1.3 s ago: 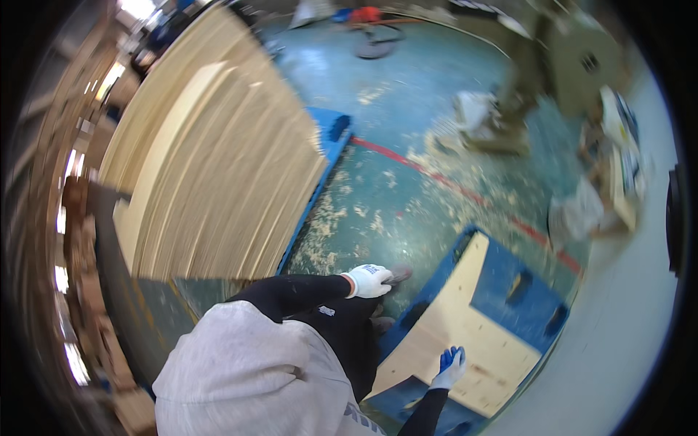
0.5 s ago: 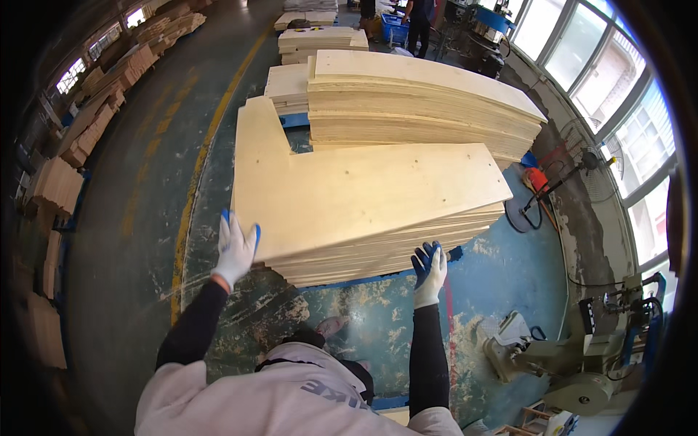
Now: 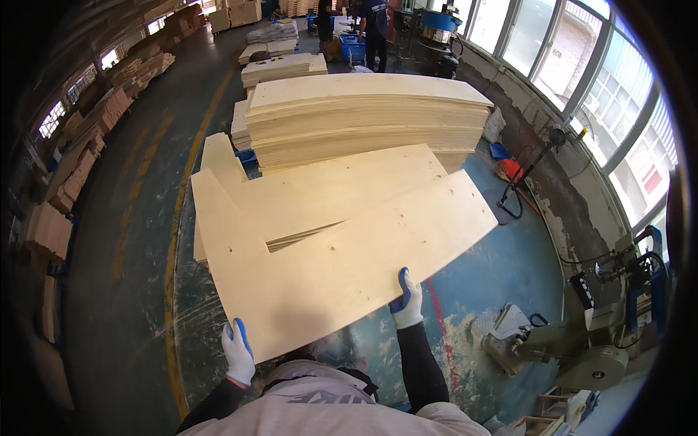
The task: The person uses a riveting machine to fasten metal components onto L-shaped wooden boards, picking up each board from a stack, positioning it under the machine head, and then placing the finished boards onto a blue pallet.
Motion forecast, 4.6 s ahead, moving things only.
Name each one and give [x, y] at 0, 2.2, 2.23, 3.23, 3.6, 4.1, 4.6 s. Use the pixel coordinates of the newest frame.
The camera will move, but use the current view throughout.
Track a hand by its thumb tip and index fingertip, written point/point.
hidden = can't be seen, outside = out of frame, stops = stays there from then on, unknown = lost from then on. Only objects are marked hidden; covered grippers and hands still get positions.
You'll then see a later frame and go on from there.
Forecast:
L-shaped plywood board: [333, 270] [511, 344] [508, 344] [485, 323] [488, 320] [503, 325] [545, 271]
left hand: [237, 319]/[246, 318] [584, 265]/[582, 268] [590, 263]/[589, 266] [632, 313]/[631, 321] [633, 309]/[633, 316] [546, 275]/[538, 275] [559, 235]/[559, 235]
right hand: [397, 286]/[405, 271] [513, 369]/[509, 369] [510, 367]/[505, 368] [480, 316]/[471, 318] [483, 310]/[473, 314] [506, 339]/[499, 340] [531, 309]/[529, 310]

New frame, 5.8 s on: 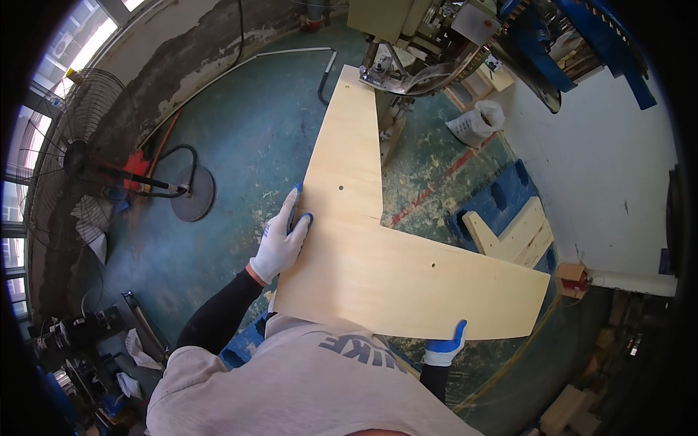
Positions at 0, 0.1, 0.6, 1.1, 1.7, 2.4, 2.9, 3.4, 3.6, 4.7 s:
L-shaped plywood board: [398, 280] [401, 278] [406, 276] [402, 274] [406, 275] [404, 198] [412, 169] [408, 180] [412, 177] [406, 179]
left hand: [306, 219]/[298, 188] [310, 213]/[303, 180] [318, 203]/[310, 170] [315, 200]/[307, 172] [315, 198]/[306, 169] [317, 108]/[314, 91] [323, 96]/[325, 86] [321, 107]/[321, 90] [333, 99]/[334, 99] [294, 148]/[286, 124]
right hand: [465, 322]/[458, 305] [465, 321]/[458, 305] [477, 321]/[467, 304] [471, 324]/[464, 308] [475, 321]/[469, 304] [479, 253]/[472, 238] [488, 226]/[480, 213] [482, 235]/[475, 221] [480, 235]/[472, 222] [474, 239]/[465, 223]

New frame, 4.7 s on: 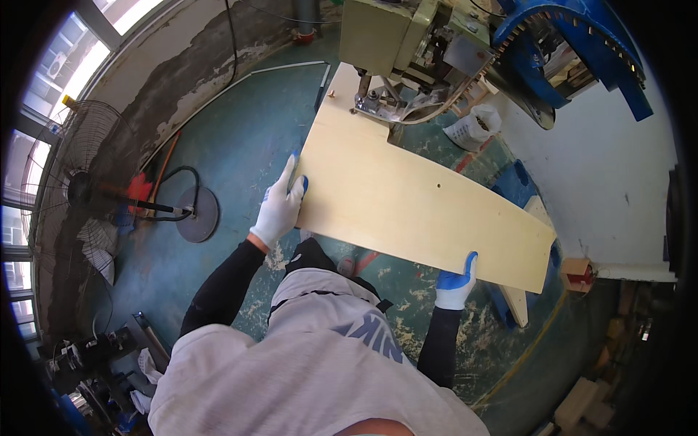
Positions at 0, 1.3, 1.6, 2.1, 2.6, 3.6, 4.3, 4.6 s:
L-shaped plywood board: [407, 204] [343, 194] [342, 196] [336, 210] [311, 165] [340, 134] stops
left hand: [297, 180]/[288, 156] [269, 39]/[271, 28] unknown
right hand: [475, 255]/[466, 239] [401, 258]/[402, 243] [405, 259]/[412, 247] [400, 267]/[401, 253] [376, 232]/[375, 217] [402, 197]/[399, 185] [436, 224]/[434, 211] [435, 224]/[434, 210]

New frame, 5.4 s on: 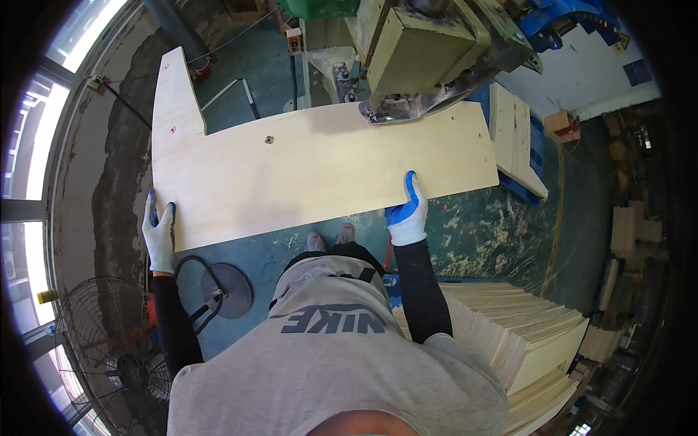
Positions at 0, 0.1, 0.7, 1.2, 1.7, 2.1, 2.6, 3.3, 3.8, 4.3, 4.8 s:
L-shaped plywood board: [294, 169] [294, 169] [294, 169] [293, 164] [292, 165] [279, 171] [228, 183] [232, 179] [229, 177] [229, 178] [197, 186]
left hand: [169, 206]/[155, 193] [168, 205]/[154, 191] [176, 203]/[161, 189] [174, 189]/[157, 177] [172, 196]/[155, 184] [166, 197]/[159, 190] [125, 214]/[127, 214] [129, 209]/[130, 208] [128, 204]/[130, 205] [124, 202]/[127, 205] [111, 225]/[114, 225]
right hand: [416, 177]/[404, 167] [415, 178]/[404, 168] [412, 174]/[403, 164] [411, 175]/[400, 166] [452, 171]/[439, 157] [473, 176]/[462, 162] [405, 181]/[403, 169] [407, 184]/[409, 174] [403, 181]/[410, 173] [404, 180]/[411, 173] [372, 168]/[376, 158]

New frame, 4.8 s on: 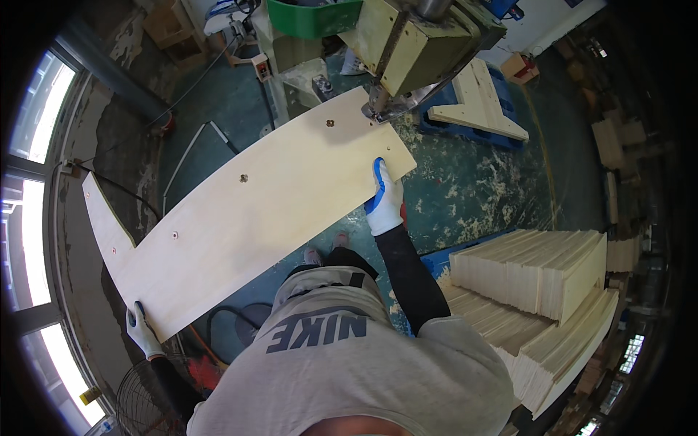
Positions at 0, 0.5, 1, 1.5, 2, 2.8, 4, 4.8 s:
L-shaped plywood board: [221, 234] [229, 234] [224, 229] [222, 228] [216, 223] [211, 216] [496, 193] [568, 107]
left hand: [136, 303]/[139, 303] [145, 305]/[147, 305] [137, 295]/[139, 294] [136, 299]/[138, 298] [139, 301]/[141, 299] [129, 292]/[131, 291] [429, 219]/[424, 232] [548, 99]/[546, 101]
right hand: [385, 164]/[383, 154] [383, 162]/[385, 154] [366, 178]/[362, 178] [364, 172]/[360, 168] [351, 155]/[345, 155] [352, 152]/[346, 149] [499, 205]/[505, 196] [576, 127]/[575, 122]

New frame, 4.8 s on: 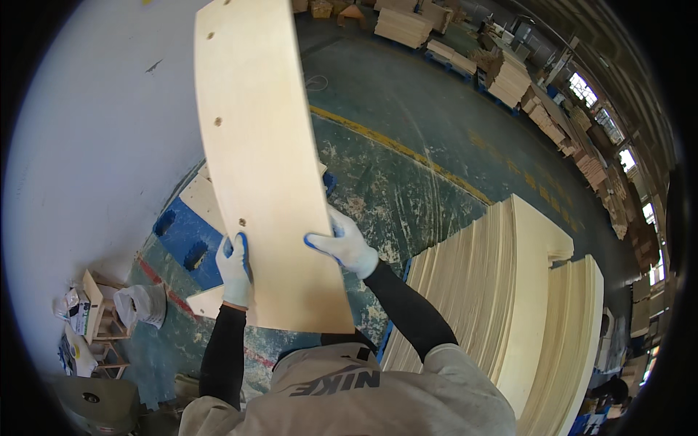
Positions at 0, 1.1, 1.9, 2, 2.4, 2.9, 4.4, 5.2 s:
L-shaped plywood board: [270, 196] [218, 221] [228, 218] [228, 218] [228, 219] [232, 221] [229, 231] [234, 236]
left hand: [239, 238]/[244, 233] [217, 248]/[219, 252] [225, 239]/[228, 243] [225, 238]/[227, 242] [224, 242]/[217, 248] [234, 242]/[227, 251] [276, 267]/[279, 272] [247, 271]/[257, 281]
right hand: [308, 243]/[304, 210] [270, 192]/[270, 193] [280, 194]/[280, 194] [280, 192]/[280, 193] [269, 182]/[272, 176] [269, 194]/[273, 182] [251, 241]/[243, 238] [244, 264]/[232, 261]

